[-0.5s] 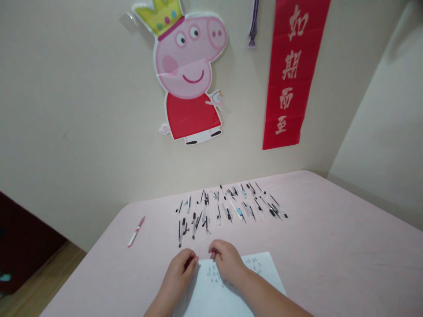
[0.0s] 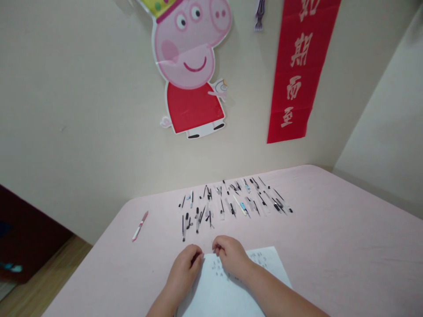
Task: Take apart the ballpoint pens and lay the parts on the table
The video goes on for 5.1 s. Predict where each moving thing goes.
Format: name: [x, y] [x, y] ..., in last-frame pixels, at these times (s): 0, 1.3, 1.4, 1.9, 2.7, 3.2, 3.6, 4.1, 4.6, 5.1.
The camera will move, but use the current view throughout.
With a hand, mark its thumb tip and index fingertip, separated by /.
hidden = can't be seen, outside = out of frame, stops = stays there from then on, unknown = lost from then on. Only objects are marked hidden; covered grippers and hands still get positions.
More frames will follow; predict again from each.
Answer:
white pen barrel: [137, 232] [141, 222] [143, 223] [196, 235] [211, 246] stops
pink pen top section: [145, 217] [145, 217] [147, 217] [202, 222] [216, 238] stops
left hand: [201, 255]/[202, 260] [140, 227]/[139, 222] [141, 228]/[140, 223] [196, 235]/[197, 234] [215, 244]/[214, 254] [214, 242]/[217, 254] [214, 243]/[212, 254] [212, 245]/[209, 252] [215, 243]/[213, 253] [215, 242]/[214, 252]
right hand: [223, 252]/[212, 252] [223, 252]/[212, 252] [223, 252]/[212, 252] [220, 241]/[213, 236] [217, 230]/[214, 234] [218, 231]/[218, 234] [219, 231]/[218, 219] [218, 230]/[218, 225] [217, 231]/[217, 233] [216, 233]/[214, 226]

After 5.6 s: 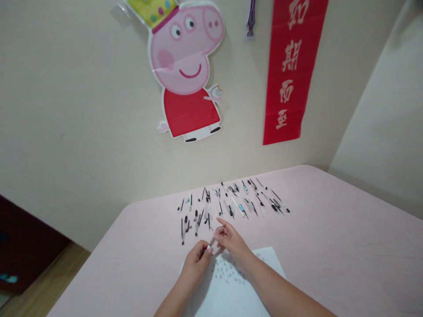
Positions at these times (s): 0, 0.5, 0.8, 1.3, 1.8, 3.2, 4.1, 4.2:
white pen barrel: [209, 248] [209, 249] [207, 249] [200, 249] [193, 258] [210, 253] hidden hidden
pink pen top section: [214, 240] [214, 241] [218, 234] [226, 224] [221, 228] [216, 238] hidden hidden
black refill with orange end: hidden hidden [211, 243] [215, 232] [213, 239] [210, 227] [172, 203] [172, 202]
left hand: [214, 247]/[210, 255] [215, 247]/[211, 257] [212, 244]/[214, 256] [205, 248]/[202, 255] [202, 239]/[203, 248] [214, 233]/[214, 238] [169, 211]/[171, 210] [170, 210]/[172, 209]
right hand: [215, 236]/[216, 220] [216, 234]/[218, 220] [220, 229]/[221, 218] [229, 221]/[229, 217] [225, 223]/[224, 222] [215, 235]/[217, 226] stops

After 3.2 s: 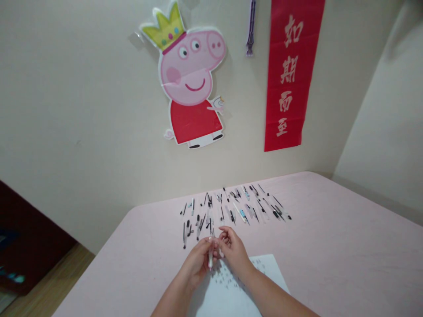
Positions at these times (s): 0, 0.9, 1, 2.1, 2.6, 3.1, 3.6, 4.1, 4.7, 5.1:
white pen barrel: [211, 256] hidden hidden [169, 212] stops
pink pen top section: [217, 242] hidden hidden [172, 213] stops
black refill with orange end: [211, 231] [175, 207] [175, 206] [171, 210] stops
white paper with writing: [233, 291] [233, 291] [233, 291] [233, 291] [233, 291] [233, 291] [233, 291] [243, 305] [251, 297] [255, 287]
left hand: [215, 237]/[215, 242] [172, 214]/[174, 213] [173, 214]/[175, 213] [169, 216]/[167, 212] [172, 211]/[170, 212] [185, 242]/[184, 229] [191, 274]/[189, 256] [190, 272]/[191, 254] [203, 264]/[210, 254] [213, 276]/[217, 260]
right hand: [216, 239]/[218, 230] [216, 237]/[218, 229] [216, 237]/[218, 229] [218, 235]/[218, 229] [218, 236]/[218, 229] [218, 237]/[217, 232] [219, 243]/[215, 244] [253, 252]/[250, 255] [264, 242]/[257, 243] [269, 223]/[266, 224]

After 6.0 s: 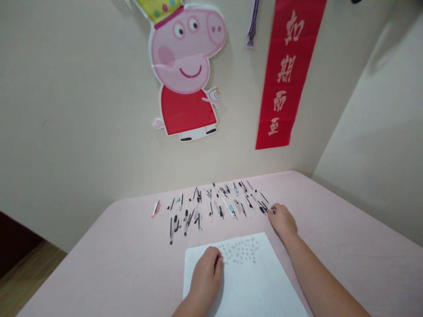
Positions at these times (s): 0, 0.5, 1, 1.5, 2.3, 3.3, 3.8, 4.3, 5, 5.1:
clear pen barrel: hidden hidden [265, 207] [214, 245] [200, 241] [193, 236] [191, 236] [197, 238] [203, 241] [204, 241]
thin black ink refill: [264, 198] [264, 198] [264, 198] [264, 198] [264, 198] [226, 216] [217, 235] [216, 237] [198, 241] [199, 241]
left hand: [219, 259]/[221, 264] [219, 258]/[222, 264] [218, 254]/[221, 257] [213, 243]/[215, 240] [210, 241]/[211, 241] [197, 237]/[198, 235] [194, 237]/[196, 236] [202, 237]/[203, 236] [209, 242]/[209, 238] [209, 242]/[210, 239]
right hand: [271, 211]/[271, 210] [270, 210]/[272, 212] [266, 208]/[266, 211] [222, 249]/[223, 251] [275, 211]/[274, 211] [243, 223]/[244, 225] [243, 238]/[241, 238] [242, 236]/[242, 237] [218, 240]/[225, 242] [218, 241]/[224, 242]

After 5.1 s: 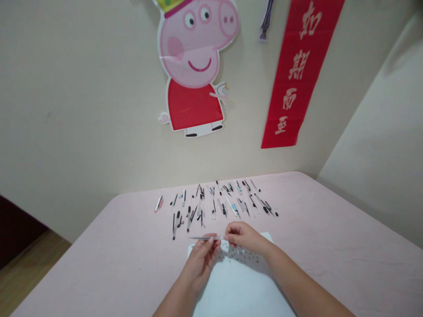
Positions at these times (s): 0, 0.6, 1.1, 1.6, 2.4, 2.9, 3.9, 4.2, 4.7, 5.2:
clear pen barrel: [208, 238] [199, 236] [198, 235] [200, 235] [202, 236] stops
thin black ink refill: [202, 238] [195, 237] [194, 237] [195, 237] stops
small black pen end cap: hidden hidden [276, 213] [239, 219] [222, 231] stops
left hand: [213, 239]/[214, 236] [207, 237]/[207, 232] [206, 236]/[206, 231] [207, 235]/[208, 230] [209, 236]/[209, 231] stops
right hand: [222, 238]/[228, 240] [275, 206]/[271, 206] [277, 214]/[275, 215] [238, 222]/[237, 220] [222, 235]/[221, 232] [223, 236]/[221, 234] [222, 236]/[221, 236] [222, 235]/[223, 238] [224, 229]/[225, 242] [222, 233]/[225, 242]

